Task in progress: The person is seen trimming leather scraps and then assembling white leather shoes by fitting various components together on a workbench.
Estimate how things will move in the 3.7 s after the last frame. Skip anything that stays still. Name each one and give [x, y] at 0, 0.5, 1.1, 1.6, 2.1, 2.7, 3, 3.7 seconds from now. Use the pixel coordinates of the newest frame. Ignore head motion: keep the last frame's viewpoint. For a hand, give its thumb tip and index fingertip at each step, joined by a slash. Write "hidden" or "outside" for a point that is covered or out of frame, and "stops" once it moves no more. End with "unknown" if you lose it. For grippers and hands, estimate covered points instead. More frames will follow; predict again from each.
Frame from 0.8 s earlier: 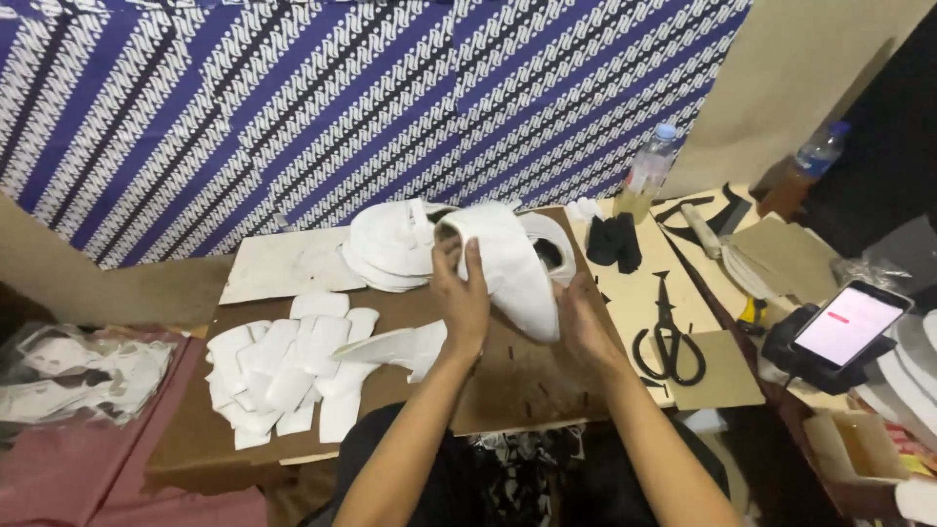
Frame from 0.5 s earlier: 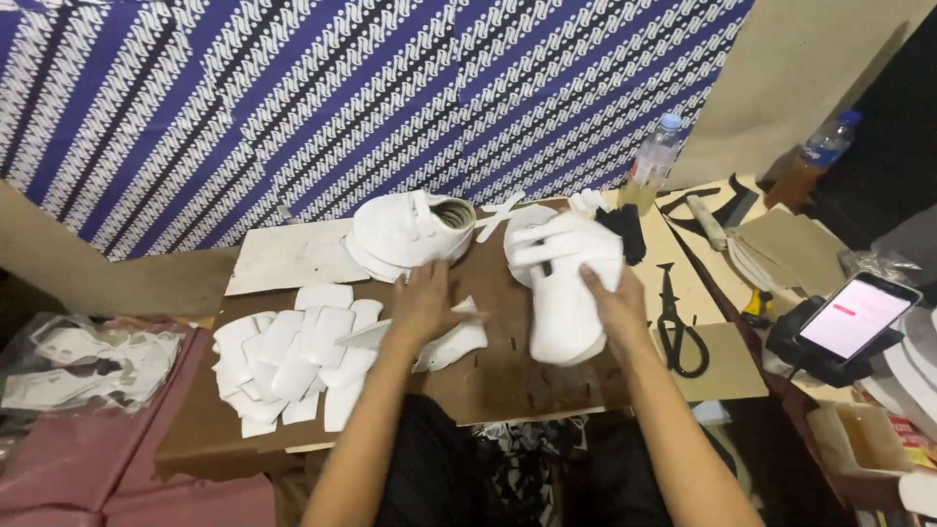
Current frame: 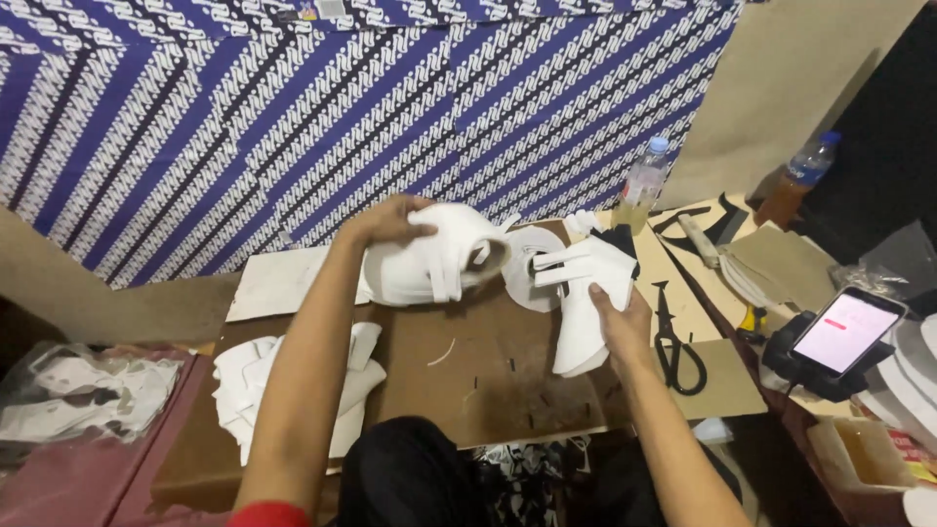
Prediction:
bunch of white shoe uppers with straps: [589, 300] [572, 300] [578, 305] [568, 306] [561, 305] [570, 308] [569, 309] [551, 299]
single white leather shoe upper: [439, 253] [449, 262] [432, 244] [432, 244] [432, 242] [426, 243] stops
left hand: [439, 237]/[442, 214] [475, 294]/[459, 239] [417, 227]/[398, 217] [384, 214]/[375, 199] [459, 260]/[428, 216] [435, 236]/[432, 211] [436, 252]/[413, 209] [457, 267]/[434, 257]
right hand: [589, 285]/[601, 282] [575, 284]/[589, 280] [581, 284]/[595, 282] [570, 286]/[583, 283] [561, 285]/[572, 285] [570, 285]/[585, 285] [571, 285]/[583, 284] [552, 282]/[561, 273]

